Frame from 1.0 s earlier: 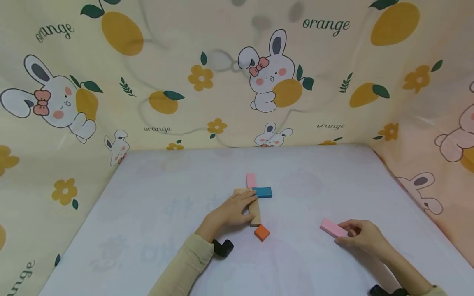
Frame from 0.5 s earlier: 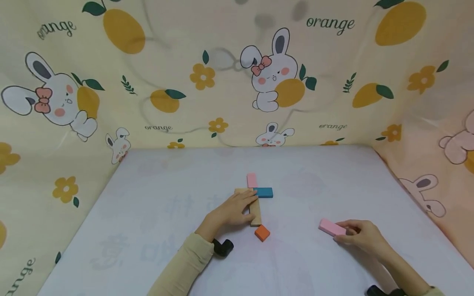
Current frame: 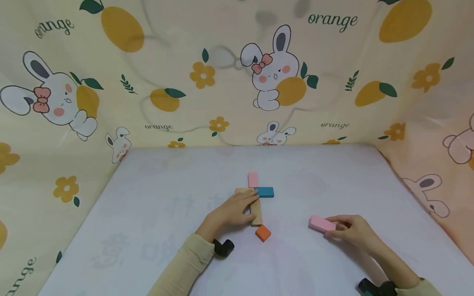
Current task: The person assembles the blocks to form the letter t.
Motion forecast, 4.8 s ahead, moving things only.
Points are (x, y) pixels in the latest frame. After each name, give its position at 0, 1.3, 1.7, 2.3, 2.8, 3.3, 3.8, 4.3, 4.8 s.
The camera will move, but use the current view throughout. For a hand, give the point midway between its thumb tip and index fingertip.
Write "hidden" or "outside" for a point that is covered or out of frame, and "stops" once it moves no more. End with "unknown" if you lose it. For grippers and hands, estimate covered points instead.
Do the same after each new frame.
pink rectangular block: (322, 224) (304, 218) (300, 217) (292, 217) (289, 219) (286, 222) (285, 229) (285, 232) (284, 234)
right hand: (330, 228) (310, 221) (307, 219) (299, 219) (296, 220) (294, 224) (293, 230) (292, 233) (290, 234)

